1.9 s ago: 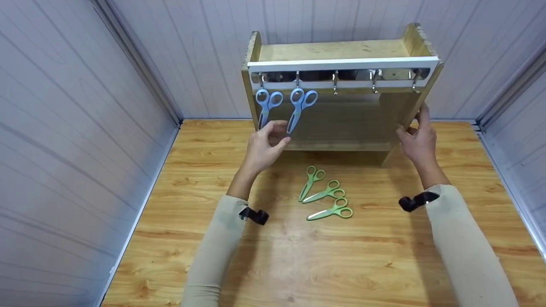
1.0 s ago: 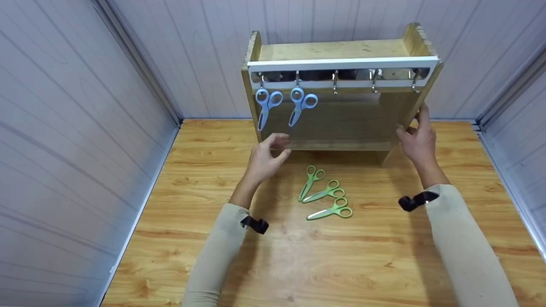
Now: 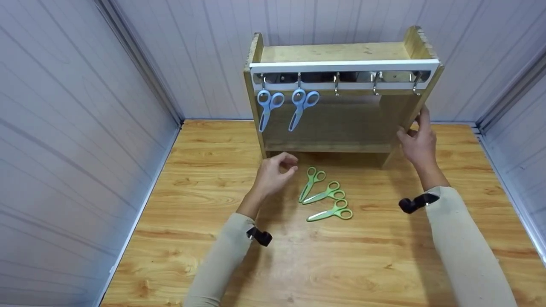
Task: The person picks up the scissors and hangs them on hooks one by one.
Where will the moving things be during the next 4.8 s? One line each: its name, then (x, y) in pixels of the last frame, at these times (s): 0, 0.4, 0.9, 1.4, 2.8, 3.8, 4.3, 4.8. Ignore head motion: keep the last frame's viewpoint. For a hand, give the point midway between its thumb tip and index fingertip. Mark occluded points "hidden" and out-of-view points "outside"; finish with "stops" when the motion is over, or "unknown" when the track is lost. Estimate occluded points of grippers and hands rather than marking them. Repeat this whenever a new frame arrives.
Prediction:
left hand: (293, 163) (295, 168) (300, 174) (303, 179) (301, 191) (304, 188) stops

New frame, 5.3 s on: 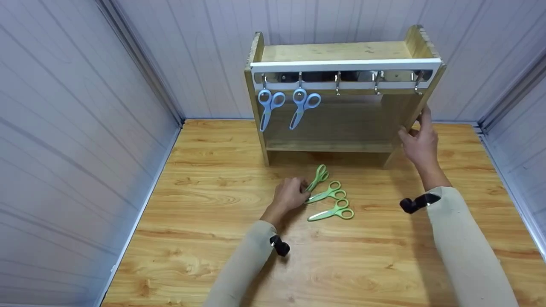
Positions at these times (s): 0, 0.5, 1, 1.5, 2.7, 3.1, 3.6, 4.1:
green scissors: (317, 180) (316, 179) (316, 179) (314, 179) (321, 167) (322, 164) (325, 159) (326, 156)
left hand: (305, 189) (305, 189) (305, 188) (304, 186) (308, 175) (309, 172) (312, 168) (314, 165)

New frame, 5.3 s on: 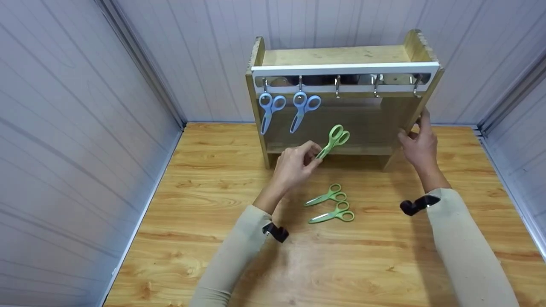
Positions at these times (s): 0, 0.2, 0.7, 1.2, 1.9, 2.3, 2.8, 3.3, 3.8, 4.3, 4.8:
green scissors: (331, 144) (332, 142) (330, 133) (332, 125) (334, 117) (334, 115) (333, 116) (332, 117) (332, 117) (334, 115) (335, 112)
left hand: (318, 155) (318, 152) (319, 143) (319, 136) (323, 130) (322, 128) (322, 128) (322, 130) (320, 133) stops

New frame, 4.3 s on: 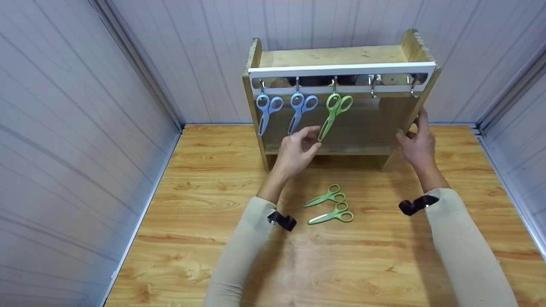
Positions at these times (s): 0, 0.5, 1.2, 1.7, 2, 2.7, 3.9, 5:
left hand: (317, 135) (319, 136) (314, 145) (313, 158) (312, 162) (310, 173) (316, 189) (312, 196)

